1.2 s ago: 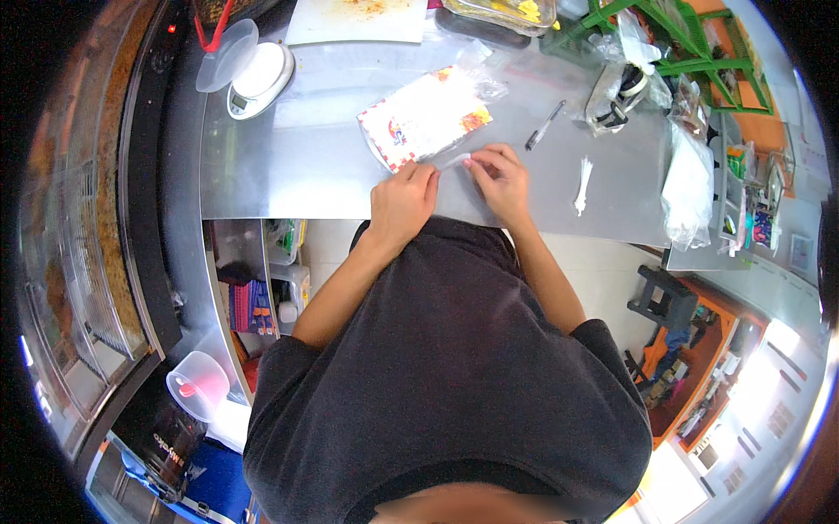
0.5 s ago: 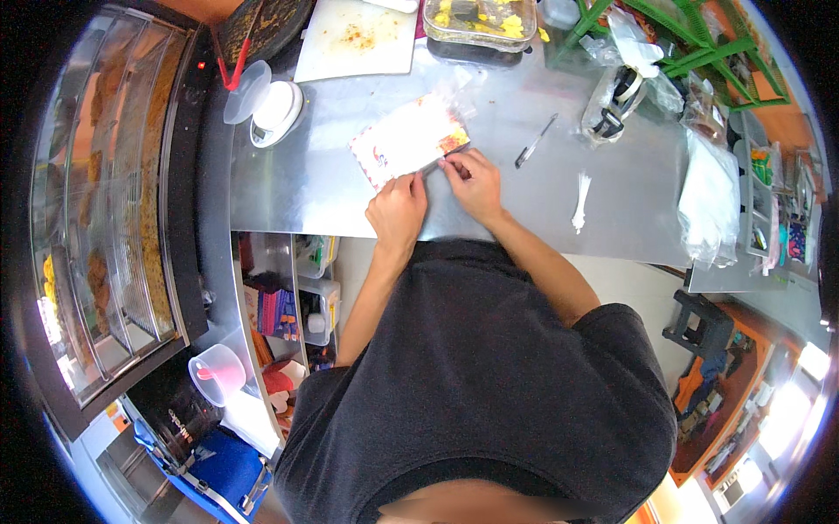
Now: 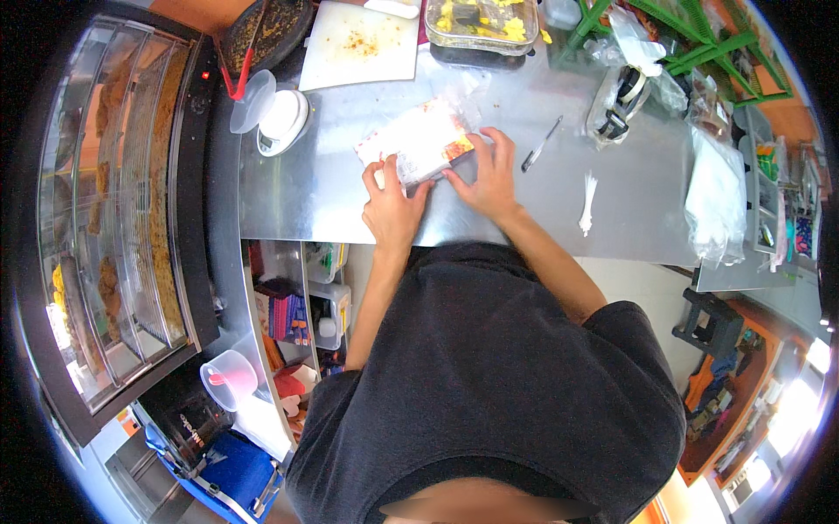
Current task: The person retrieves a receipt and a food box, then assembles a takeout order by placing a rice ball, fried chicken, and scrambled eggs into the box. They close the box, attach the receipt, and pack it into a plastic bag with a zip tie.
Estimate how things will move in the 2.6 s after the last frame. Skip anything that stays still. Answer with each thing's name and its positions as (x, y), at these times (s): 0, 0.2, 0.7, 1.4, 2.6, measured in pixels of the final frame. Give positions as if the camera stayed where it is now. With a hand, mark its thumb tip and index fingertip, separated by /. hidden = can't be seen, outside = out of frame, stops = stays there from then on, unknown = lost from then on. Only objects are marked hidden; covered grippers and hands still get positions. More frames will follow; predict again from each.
printed food box in clear plastic bag: (417, 141) (416, 141) (412, 139) (560, 227) (720, 408)
left hand: (425, 181)/(393, 161) (422, 182)/(393, 156) (411, 173)/(393, 154) (502, 209)/(493, 202) (719, 386)/(718, 378)
right hand: (449, 170)/(466, 139) (442, 170)/(450, 133) (448, 150)/(457, 132) (563, 231)/(605, 207) (702, 419)/(701, 422)

